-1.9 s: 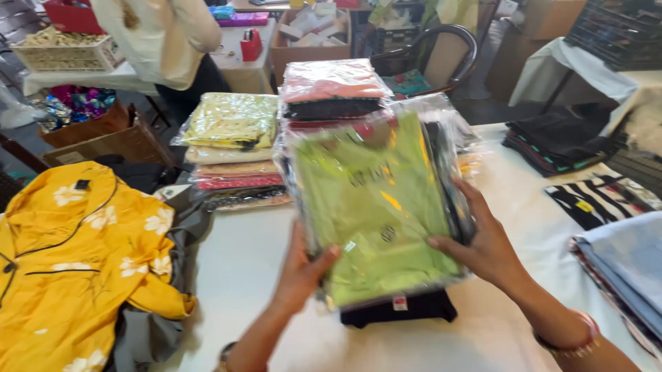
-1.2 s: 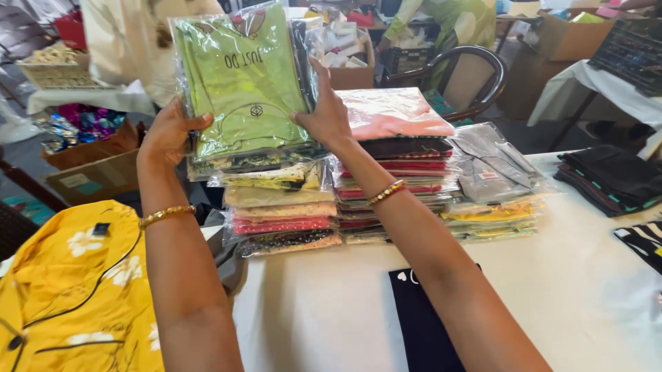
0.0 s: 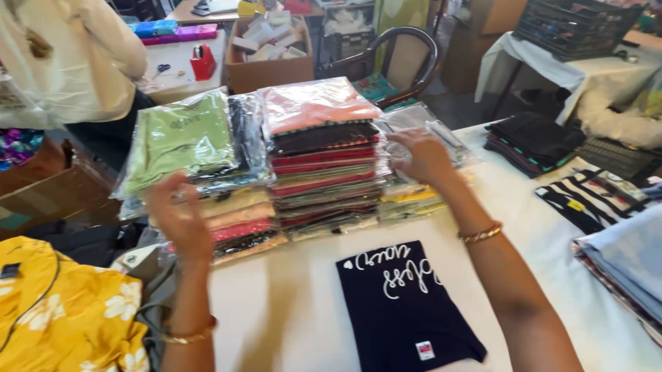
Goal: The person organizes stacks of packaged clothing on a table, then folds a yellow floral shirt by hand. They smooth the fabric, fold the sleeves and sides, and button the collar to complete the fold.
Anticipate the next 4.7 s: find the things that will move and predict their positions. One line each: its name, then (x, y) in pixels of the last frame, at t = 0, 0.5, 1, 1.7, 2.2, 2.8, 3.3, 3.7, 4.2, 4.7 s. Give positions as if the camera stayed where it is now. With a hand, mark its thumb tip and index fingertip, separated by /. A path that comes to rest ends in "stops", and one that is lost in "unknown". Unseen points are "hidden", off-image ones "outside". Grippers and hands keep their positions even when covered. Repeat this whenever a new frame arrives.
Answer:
bundle of packaged shirts with grey pyjama top: (424, 139) (415, 142) (417, 143) (418, 141) (430, 165) (482, 268) (478, 269) (491, 281) (250, 94) (191, 109)
left hand: (193, 185)/(184, 177) (408, 240)/(407, 232) (412, 221)/(417, 221) (412, 229)/(418, 226) (375, 210)/(393, 215) (429, 269)/(411, 254) (453, 288)/(431, 266) (440, 304)/(422, 270) (172, 123)/(102, 53) (146, 127)/(133, 109)
right hand: (394, 166)/(388, 136) (428, 183)/(414, 158) (432, 181)/(411, 158) (421, 182)/(404, 161) (452, 193)/(432, 179) (516, 337)/(512, 288) (526, 278)/(523, 254) (543, 298)/(546, 260) (327, 117)/(351, 53) (229, 116)/(246, 93)

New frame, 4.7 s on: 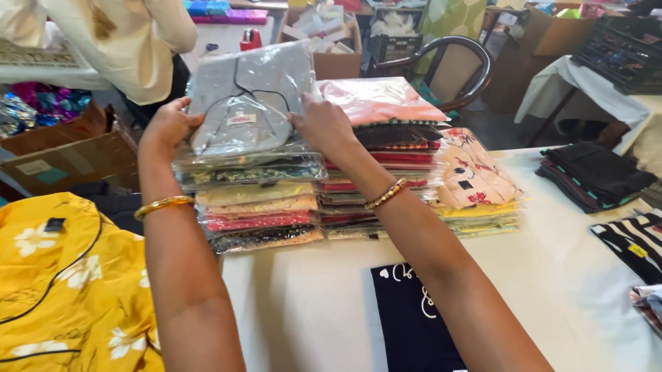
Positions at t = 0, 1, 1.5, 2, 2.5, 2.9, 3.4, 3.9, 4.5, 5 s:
bundle of packaged shirts with grey pyjama top: (251, 103) (271, 133) stops
bundle of packaged shirts with peach floral top: (471, 174) (471, 174) (471, 174) (471, 174) (462, 183) (467, 187) (513, 246) (527, 280) (569, 122) (364, 105)
pink garment in plastic packet: (378, 100) (386, 110) (412, 126) (453, 156) stops
left hand: (203, 116)/(193, 98) (348, 179)/(353, 152) (352, 162)/(354, 152) (393, 226)/(406, 199) (453, 268)/(453, 250) (432, 240)/(414, 229) (455, 266)/(435, 246) (503, 291)/(487, 282) (489, 160)/(448, 123) (320, 115)/(293, 106)
right hand: (288, 115)/(305, 94) (392, 134)/(375, 122) (393, 159)/(379, 145) (509, 153)/(509, 138) (496, 203)/(506, 207) (506, 212)/(514, 211) (576, 290)/(576, 279) (596, 311)/(577, 314) (647, 193)/(635, 161) (412, 111)/(423, 98)

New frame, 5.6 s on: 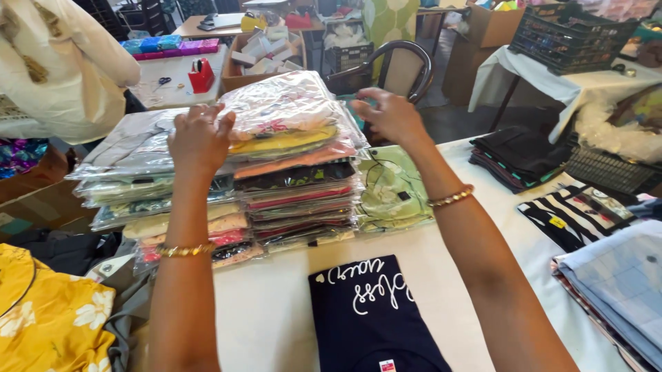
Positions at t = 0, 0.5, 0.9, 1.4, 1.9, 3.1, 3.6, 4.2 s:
bundle of packaged shirts with green floral top: (393, 189) (382, 192) (391, 205) (442, 242) (427, 133) (156, 147) stops
left hand: (232, 118)/(221, 109) (337, 264)/(341, 257) (365, 249)/(356, 241) (404, 240)/(402, 236) (353, 156)/(333, 112) (175, 104)/(167, 81) (222, 153)/(215, 131) (224, 161)/(215, 140)
right hand: (353, 107)/(365, 96) (412, 193)/(438, 185) (419, 215)/(427, 216) (480, 263)/(474, 252) (484, 188)/(490, 132) (228, 104)/(239, 78) (265, 141)/(279, 114) (270, 138)/(287, 112)

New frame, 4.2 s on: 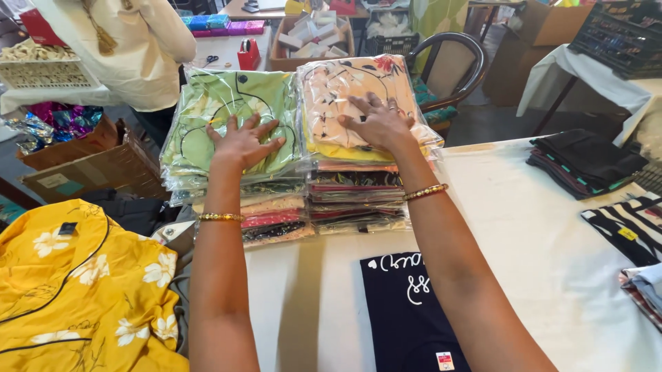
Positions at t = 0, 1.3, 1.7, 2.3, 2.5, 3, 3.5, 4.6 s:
navy T-shirt with white lettering: (412, 313) (412, 313) (412, 313) (412, 313) (412, 313) (413, 309) (422, 322) (455, 182)
left hand: (284, 142)/(275, 121) (268, 144)/(250, 124) (268, 146)/(250, 125) (259, 126)/(239, 97) (287, 201)/(280, 187) (371, 270)/(352, 255) (376, 302)/(372, 267) (427, 190)/(422, 155)
right hand: (335, 121)/(350, 97) (327, 137)/(335, 104) (327, 138)/(336, 105) (335, 121)/(343, 96) (395, 150)/(401, 130) (428, 257)/(438, 244) (435, 293)/(420, 264) (463, 179)/(465, 151)

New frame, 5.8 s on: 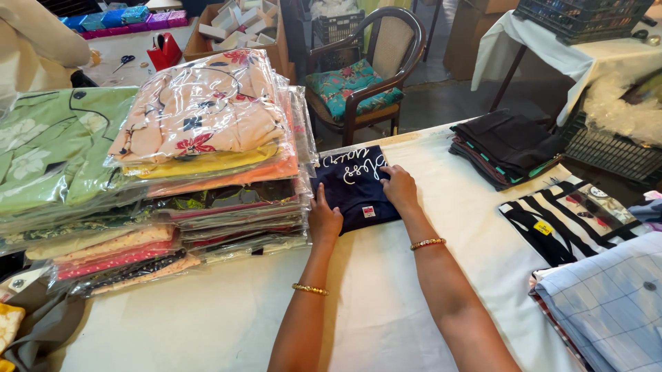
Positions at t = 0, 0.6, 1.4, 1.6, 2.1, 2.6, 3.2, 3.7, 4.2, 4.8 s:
stack of folded dark garments: (507, 148) (507, 148) (507, 148) (507, 148) (507, 148) (506, 143) (517, 121) (521, 114) (551, 88) (534, 95)
left hand: (337, 208)/(319, 183) (330, 209)/(332, 181) (360, 215)/(348, 198) (367, 243)/(362, 218) (367, 279)/(362, 246) (365, 276)/(360, 244) (361, 280)/(358, 248) stops
right hand: (381, 180)/(380, 168) (370, 183)/(382, 162) (376, 191)/(388, 173) (391, 207)/(405, 184) (459, 184)/(463, 166) (471, 147)/(474, 126) (513, 122)/(530, 102) (549, 91)/(549, 83) (559, 104)/(583, 83) (556, 84)/(564, 71)

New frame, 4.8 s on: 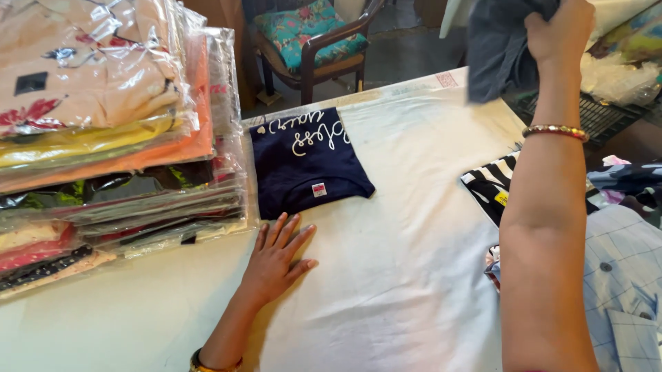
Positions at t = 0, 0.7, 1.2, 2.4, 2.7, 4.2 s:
stack of folded dark garments: (509, 46) (481, 92) (471, 103) stops
black and white striped garment: (491, 186) (491, 186) (491, 186) (511, 290) (510, 284) hidden
left hand: (315, 262)/(312, 228) (316, 262)/(313, 228) (313, 259)/(310, 225) (317, 254)/(312, 222) (319, 254)/(313, 222) (355, 266)/(338, 234)
right hand: (534, 34)/(543, 18) (489, 119)/(481, 100) (377, 129)/(373, 116) (458, 197)/(479, 189) (455, 192)/(474, 185) (416, 306)/(400, 287)

